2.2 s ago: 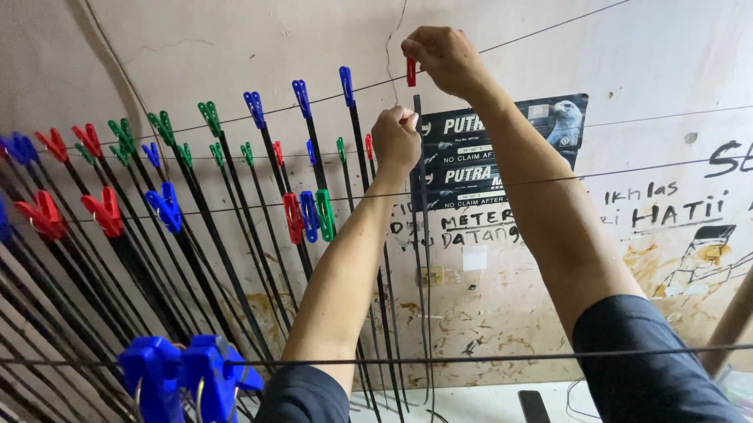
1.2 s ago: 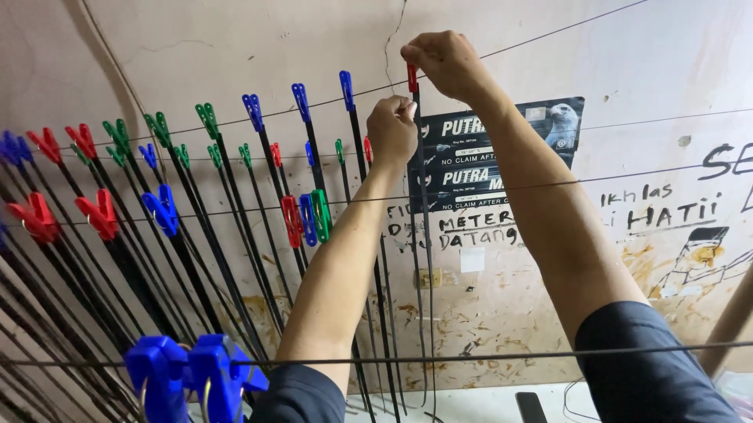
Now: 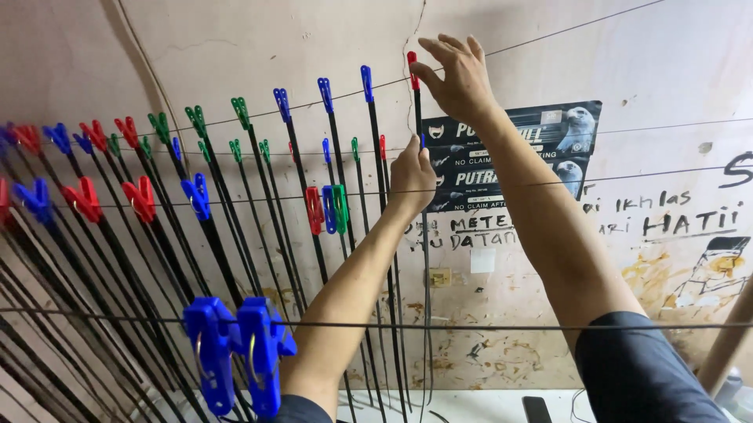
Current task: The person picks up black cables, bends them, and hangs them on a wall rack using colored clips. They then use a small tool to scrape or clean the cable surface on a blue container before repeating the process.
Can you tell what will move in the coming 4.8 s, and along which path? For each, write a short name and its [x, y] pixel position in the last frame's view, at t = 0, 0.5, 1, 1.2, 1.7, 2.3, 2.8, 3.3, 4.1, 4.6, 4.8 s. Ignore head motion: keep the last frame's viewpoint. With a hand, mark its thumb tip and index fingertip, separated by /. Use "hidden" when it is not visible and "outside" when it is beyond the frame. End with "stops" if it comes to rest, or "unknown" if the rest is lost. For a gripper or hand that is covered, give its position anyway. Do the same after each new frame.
long black strip: [427, 249] [424, 256] [423, 399] stops
left hand: [423, 150]/[415, 135] [435, 274]/[435, 255] [437, 393]/[443, 381] outside outside outside outside outside outside outside outside
right hand: [410, 65]/[419, 41] [446, 191]/[441, 174] [468, 338]/[460, 331] [471, 391]/[465, 387] outside outside outside outside outside outside outside

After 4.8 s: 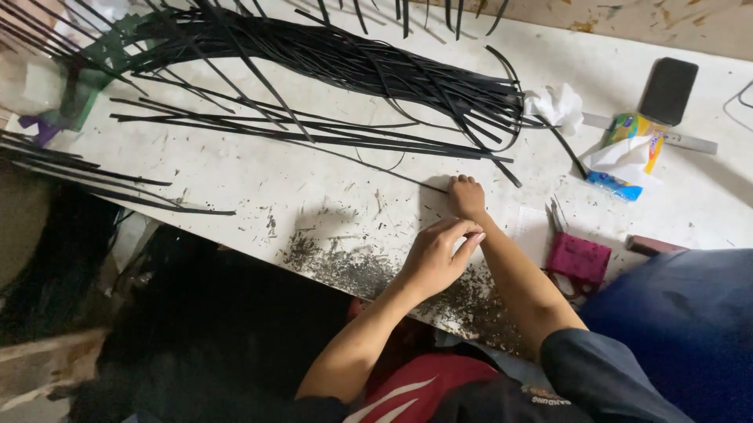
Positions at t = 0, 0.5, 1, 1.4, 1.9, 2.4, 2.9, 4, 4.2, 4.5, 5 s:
long black strip: [288, 140] [355, 178] [522, 293] [629, 357] [669, 394] [732, 420] [719, 376] outside outside outside outside
left hand: [481, 239]/[483, 233] [559, 243]/[577, 232] outside outside outside outside outside outside outside outside outside
right hand: [455, 193]/[454, 185] [565, 253]/[576, 244] outside outside outside outside outside outside outside outside outside

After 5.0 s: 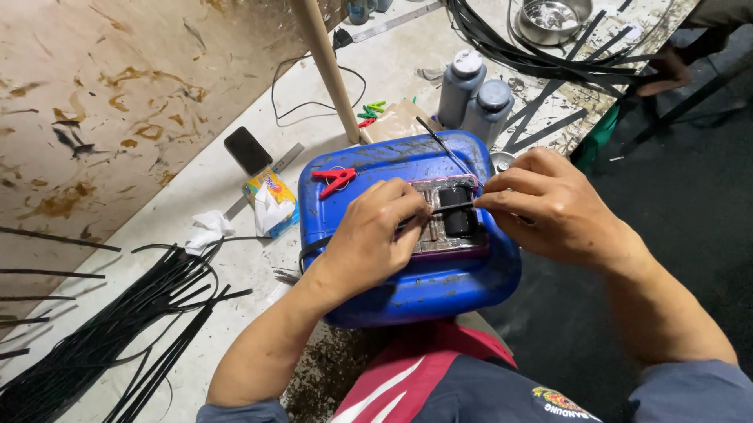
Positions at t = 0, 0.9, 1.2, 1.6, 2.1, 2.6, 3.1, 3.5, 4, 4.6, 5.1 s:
long black strip: [305, 253] [303, 257] [456, 208] [451, 209] [456, 211] [459, 209] [456, 210] [453, 211] [456, 212] stops
left hand: [422, 218]/[423, 221] [425, 214]/[425, 217] [430, 216]/[428, 217] [428, 218]/[432, 218] [429, 220]/[433, 221] [429, 220]/[435, 220] stops
right hand: [485, 202]/[474, 208] [478, 209]/[463, 203] [494, 209]/[480, 204] [480, 209]/[467, 203] [491, 208]/[481, 201] [507, 204]/[497, 202] [501, 207]/[492, 204] [478, 215]/[471, 207] [485, 215]/[477, 206] [490, 213]/[484, 206] [500, 211]/[497, 200]

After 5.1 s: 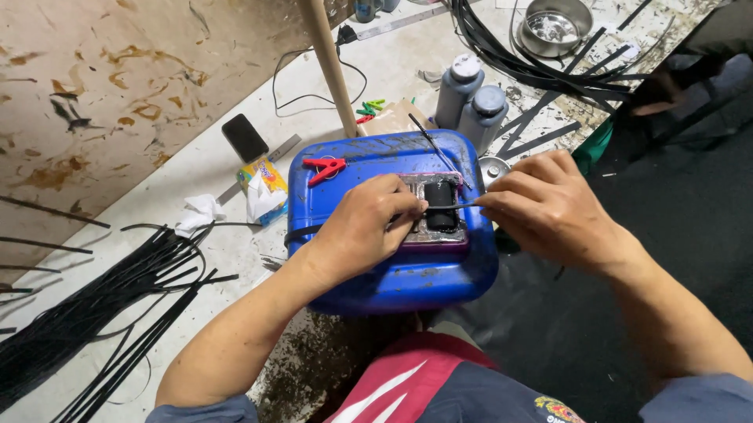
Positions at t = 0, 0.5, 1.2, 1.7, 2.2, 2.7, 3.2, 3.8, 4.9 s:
long black strip: [445, 208] [447, 207] [450, 207] [454, 209] [447, 210] [435, 211] [449, 211] [447, 212] [461, 210]
right hand: [481, 211]/[479, 199] [489, 204]/[494, 204] [489, 206]/[492, 205] [503, 208]/[511, 207] [479, 205]/[482, 209] [450, 208]/[449, 207] [470, 209]/[474, 208] [466, 212]/[468, 209] [490, 211]/[499, 207]

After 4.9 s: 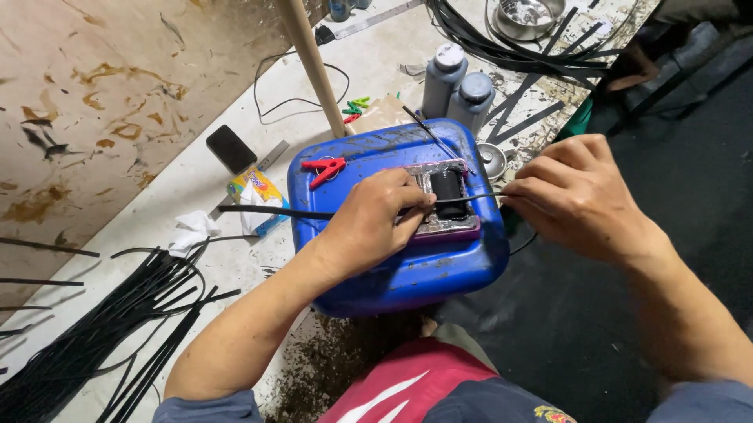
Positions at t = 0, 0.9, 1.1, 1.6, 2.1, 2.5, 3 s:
long black strip: [468, 197] [450, 203] [471, 199] [467, 199] [455, 203] [453, 202] [465, 199]
right hand: [498, 196]/[507, 190] [466, 198]/[472, 196] [504, 194]/[519, 191] [495, 192]/[509, 194] [471, 198]/[484, 196] [465, 200]/[475, 193] [482, 200]/[491, 191]

